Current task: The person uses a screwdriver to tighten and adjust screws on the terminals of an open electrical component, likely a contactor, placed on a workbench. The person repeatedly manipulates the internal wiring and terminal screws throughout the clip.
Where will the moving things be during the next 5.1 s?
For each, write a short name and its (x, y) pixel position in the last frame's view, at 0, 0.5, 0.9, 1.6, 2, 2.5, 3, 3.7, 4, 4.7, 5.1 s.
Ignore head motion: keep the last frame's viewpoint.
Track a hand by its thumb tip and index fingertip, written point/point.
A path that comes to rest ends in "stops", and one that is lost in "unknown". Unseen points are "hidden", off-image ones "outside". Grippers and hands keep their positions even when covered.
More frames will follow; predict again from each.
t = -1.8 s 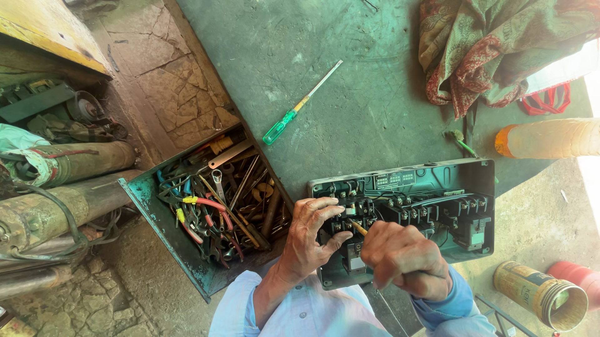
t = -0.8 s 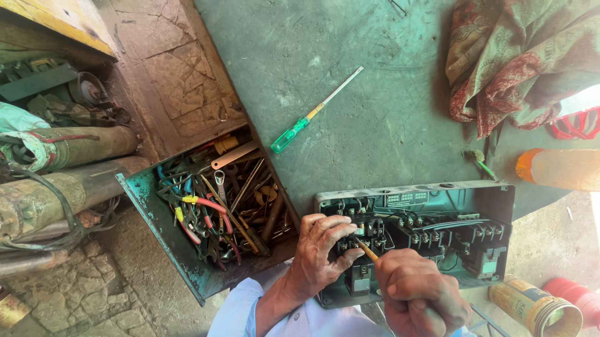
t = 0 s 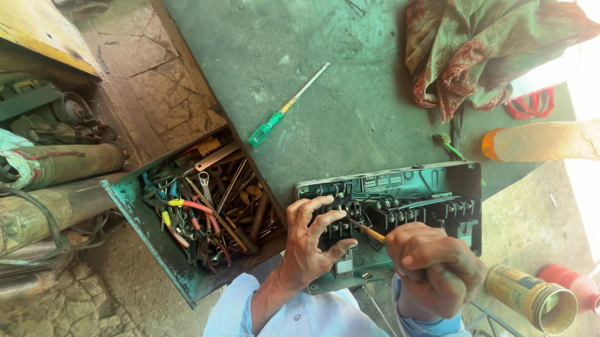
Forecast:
green-handled screwdriver with yellow shaft sleeve: (382, 239) (369, 233) (369, 231) (357, 228) (364, 234) (394, 237) (382, 231) (384, 233) (386, 232) (375, 227) (374, 228)
left hand: (356, 243)/(341, 212) (357, 242)/(343, 213) (357, 240)/(344, 211) (352, 229)/(350, 221) (353, 232)/(349, 221) (361, 238)/(348, 219) (362, 239)/(348, 219) (361, 237)/(349, 219) stops
right hand: (435, 265)/(416, 264) (412, 257)/(394, 256) (409, 251)/(392, 251) (393, 262)/(373, 266) (397, 261)/(379, 254) (448, 265)/(424, 262) (427, 250)/(403, 233) (434, 257)/(410, 238) (436, 256)/(412, 233) (413, 262)/(390, 261) (408, 266)/(385, 265)

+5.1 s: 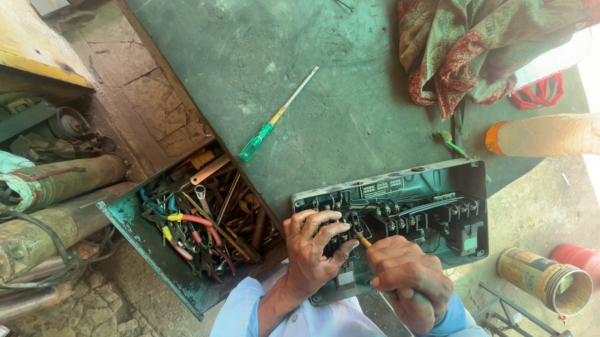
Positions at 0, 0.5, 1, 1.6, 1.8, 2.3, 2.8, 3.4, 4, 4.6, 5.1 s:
green-handled screwdriver with yellow shaft sleeve: (368, 246) (373, 241) (376, 241) (404, 279) (408, 279) (414, 266) (395, 260) (366, 244) (360, 238) (364, 235) (361, 232)
left hand: (359, 243)/(346, 226) (359, 243)/(346, 226) (359, 242)/(345, 223) (300, 222)/(305, 213) (305, 216)/(311, 205) (307, 211)/(313, 200) (308, 213)/(318, 205) (309, 211)/(316, 205) (311, 210)/(316, 205) (308, 209)/(315, 206) (310, 214)/(315, 205)
right hand: (406, 289)/(382, 285) (419, 279)/(396, 272) (426, 271)/(403, 258) (462, 304)/(439, 298) (483, 311)/(456, 302) (486, 288)/(462, 282) (465, 271)/(442, 268) (426, 252)/(403, 247) (419, 244)/(396, 239) (424, 245)/(404, 240) (420, 238)/(397, 231)

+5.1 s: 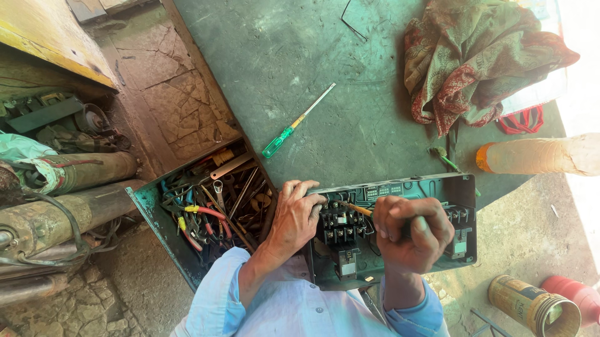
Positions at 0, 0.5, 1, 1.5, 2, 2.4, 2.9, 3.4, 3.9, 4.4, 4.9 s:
green-handled screwdriver with yellow shaft sleeve: (369, 213) (403, 220) (391, 210) (385, 204) (383, 196) (376, 183) (383, 181) stops
left hand: (318, 208)/(323, 200) (316, 210)/(323, 198) (316, 211)/(323, 200) (316, 213)/(321, 200) (312, 217)/(319, 200) stops
right hand: (420, 219)/(401, 213) (332, 206)/(333, 198) (332, 204)/(329, 196) (334, 203)/(335, 201) (331, 206)/(332, 201) (335, 206)/(329, 198) (337, 208)/(333, 200) stops

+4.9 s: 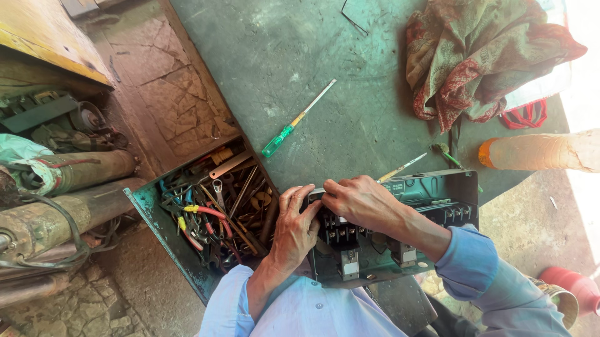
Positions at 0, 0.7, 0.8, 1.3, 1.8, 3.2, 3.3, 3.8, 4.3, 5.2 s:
green-handled screwdriver with yellow shaft sleeve: (381, 181) (378, 178) (375, 181) (381, 187) (386, 186) (361, 224) (360, 226) (353, 225) (347, 219) (349, 221)
right hand: (335, 208)/(335, 201) (339, 205)/(331, 202) (338, 206)/(330, 200) (338, 209)/(328, 204) (341, 204)/(328, 195) (418, 233)/(387, 210) (419, 238)/(386, 213) (404, 245)/(364, 227) (343, 230)/(350, 201) (346, 229)/(354, 204)

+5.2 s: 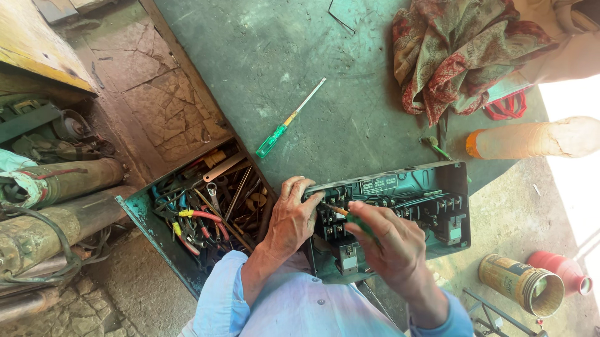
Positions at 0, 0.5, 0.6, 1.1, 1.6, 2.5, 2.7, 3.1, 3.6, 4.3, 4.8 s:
green-handled screwdriver with yellow shaft sleeve: (350, 216) (336, 214) (341, 216) (343, 217) (352, 223) (339, 210) (338, 212) (338, 206) (348, 209) (342, 206) (339, 206)
left hand: (313, 210)/(321, 191) (314, 198)/(324, 196) (312, 200)/(325, 198) (311, 203)/(324, 199) (312, 199)/(325, 198) (316, 196)/(324, 195) (315, 196)/(324, 195) (312, 198)/(322, 196) (309, 204)/(323, 195) stops
right hand: (347, 224)/(355, 199) (358, 242)/(346, 223) (349, 237)/(345, 218) (354, 241)/(352, 226) (375, 254)/(363, 236) (365, 224)/(375, 220) (364, 225)/(371, 221) (359, 226)/(364, 220) (375, 222)/(377, 220) (367, 218)/(372, 214) (365, 214)/(373, 213)

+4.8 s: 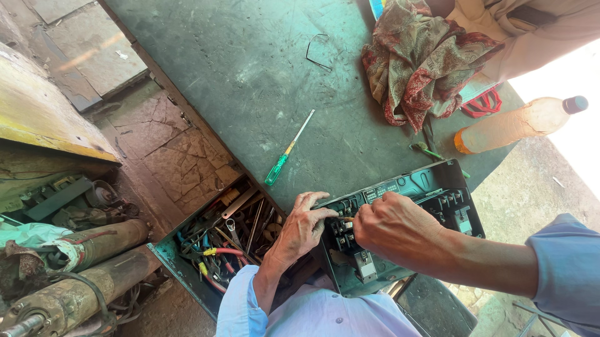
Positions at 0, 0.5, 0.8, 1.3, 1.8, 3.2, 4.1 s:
left hand: (323, 227)/(336, 214) (322, 226)/(335, 214) (322, 218)/(331, 200) (333, 221)/(333, 219) (341, 223)/(345, 216) stops
right hand: (377, 224)/(384, 222) (370, 233)/(380, 228) (362, 230)/(369, 229) (354, 223)/(361, 220) (356, 236)/(359, 236) (365, 242)/(352, 248) (373, 244)/(364, 249)

